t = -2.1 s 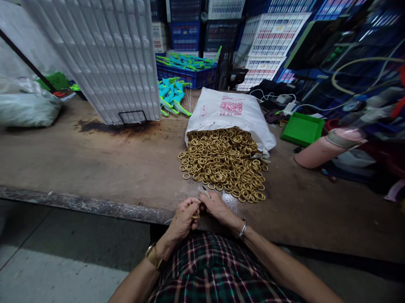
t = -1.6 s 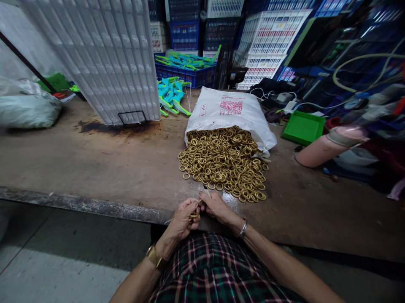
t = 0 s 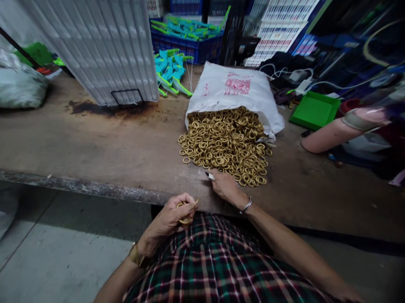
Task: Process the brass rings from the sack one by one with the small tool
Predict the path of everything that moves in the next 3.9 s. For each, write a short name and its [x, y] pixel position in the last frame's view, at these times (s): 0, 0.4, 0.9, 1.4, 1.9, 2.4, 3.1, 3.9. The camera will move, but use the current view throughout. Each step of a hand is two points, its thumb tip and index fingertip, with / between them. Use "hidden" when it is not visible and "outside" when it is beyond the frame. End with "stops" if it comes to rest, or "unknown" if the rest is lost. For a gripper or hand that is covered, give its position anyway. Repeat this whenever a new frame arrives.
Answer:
small knife with white-wrapped handle: [210, 176] [210, 179] [234, 177] [211, 176] [211, 178] [223, 178] [223, 183] [215, 190]
handful of brass rings: [185, 215] [168, 230] hidden hidden hidden hidden hidden hidden
brass ring: hidden hidden hidden hidden hidden [215, 179] [211, 187] [212, 189]
left hand: [193, 202]/[191, 207] [179, 218]/[177, 221] unknown
right hand: [215, 182]/[211, 179] [214, 182]/[212, 178] [226, 176]/[223, 180] [217, 177]/[213, 175] [218, 180]/[213, 178] [219, 180]/[218, 183] [214, 182]/[214, 191] [217, 193]/[213, 194]

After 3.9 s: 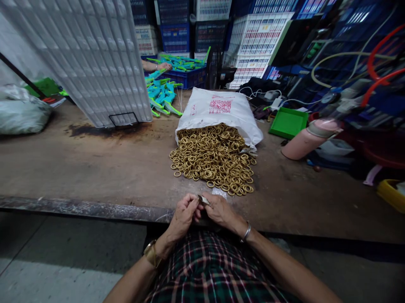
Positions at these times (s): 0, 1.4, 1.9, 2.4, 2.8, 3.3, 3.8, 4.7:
small knife with white-wrapped handle: [204, 200] [210, 186] [215, 190] [208, 189] [205, 190] [201, 199] [199, 200] [213, 175]
brass ring: hidden hidden [205, 191] [198, 198] [197, 197] [195, 197] [194, 199] hidden
left hand: [199, 198]/[200, 204] [195, 200]/[196, 203] [196, 197]/[196, 195] [198, 196]/[197, 200] [195, 195]/[197, 202] [194, 195]/[194, 202] [194, 199]/[193, 207] [187, 199]/[189, 205]
right hand: [207, 203]/[203, 205] [215, 190]/[213, 186] [210, 191]/[209, 194] [199, 194]/[204, 201] [197, 192]/[201, 198] [203, 203]/[199, 204] [203, 205]/[197, 203] [213, 176]/[210, 174]

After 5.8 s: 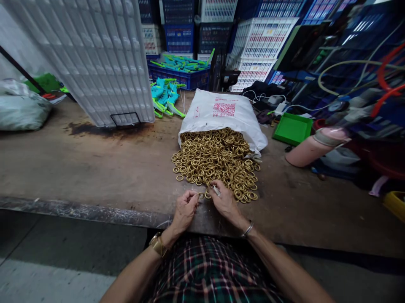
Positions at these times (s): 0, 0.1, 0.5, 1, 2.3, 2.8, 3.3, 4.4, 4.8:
small knife with white-wrapped handle: [216, 189] [212, 190] [210, 193] [203, 200] [209, 193] [209, 192] [217, 190] [208, 194] [210, 193]
brass ring: [208, 194] [204, 197] [202, 198] [198, 198] hidden hidden hidden hidden hidden
left hand: [199, 194]/[199, 199] [201, 196]/[201, 200] [203, 197]/[201, 202] [199, 197]/[198, 201] [188, 203]/[189, 201] [188, 200]/[186, 209] [200, 195]/[200, 195] [201, 199]/[198, 204] [202, 200]/[201, 203]
right hand: [210, 188]/[208, 186] [207, 189]/[206, 191] [203, 192]/[207, 199] [207, 205]/[201, 203] [210, 196]/[210, 190] [213, 196]/[210, 194] [205, 190]/[206, 194] [199, 193]/[200, 199] [201, 191]/[203, 199]

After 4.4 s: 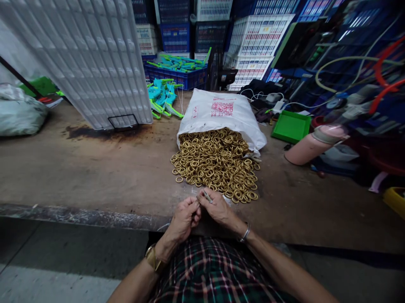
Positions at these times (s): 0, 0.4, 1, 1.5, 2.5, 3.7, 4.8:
small knife with white-wrapped handle: [208, 196] [210, 195] [210, 196] [202, 202] [211, 197] [206, 194] [199, 205]
left hand: [201, 201]/[198, 206] [202, 202]/[201, 206] [201, 201]/[200, 207] [198, 200]/[197, 204] [186, 201]/[186, 207] [197, 205]/[199, 205] [193, 201]/[193, 207]
right hand: [199, 195]/[200, 201] [201, 193]/[202, 201] [200, 194]/[200, 202] [208, 208]/[201, 207] [210, 199]/[212, 196] [197, 200]/[198, 200] [205, 210]/[198, 208]

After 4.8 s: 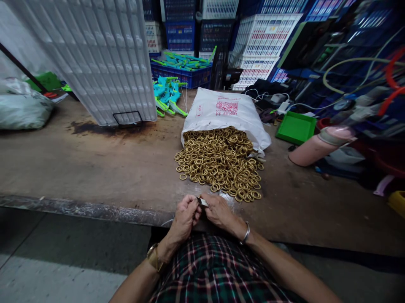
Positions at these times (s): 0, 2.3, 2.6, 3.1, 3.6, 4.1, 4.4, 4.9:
small knife with white-wrapped handle: [203, 202] [222, 196] [223, 195] [218, 197] [222, 199] [211, 207] stops
brass ring: hidden hidden [218, 202] [214, 206] [214, 205] [209, 205] stops
right hand: [209, 207]/[202, 205] [216, 198]/[217, 200] [218, 198]/[218, 206] [214, 200]/[215, 205] [215, 198]/[217, 207] [216, 213]/[207, 210] stops

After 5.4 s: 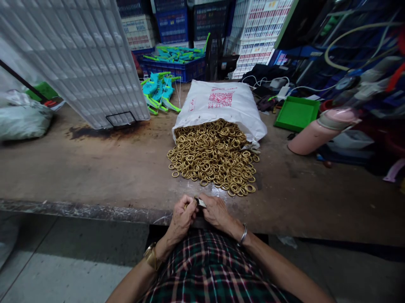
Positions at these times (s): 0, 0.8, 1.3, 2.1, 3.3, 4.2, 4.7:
small knife with white-wrapped handle: [201, 202] [204, 185] [205, 184] [207, 189] [204, 196] [204, 185] [204, 179]
brass ring: hidden hidden [203, 190] [198, 197] [197, 197] hidden hidden
left hand: [197, 200]/[195, 208] [191, 200]/[191, 206] [187, 199]/[188, 203] [197, 199]/[198, 203] [195, 198]/[196, 204] [192, 199]/[196, 208] [186, 200]/[190, 201]
right hand: [206, 208]/[200, 204] [207, 187]/[206, 180] [208, 187]/[207, 184] [199, 193]/[201, 199] [202, 197]/[201, 203] [206, 188]/[203, 185] [208, 181]/[205, 181]

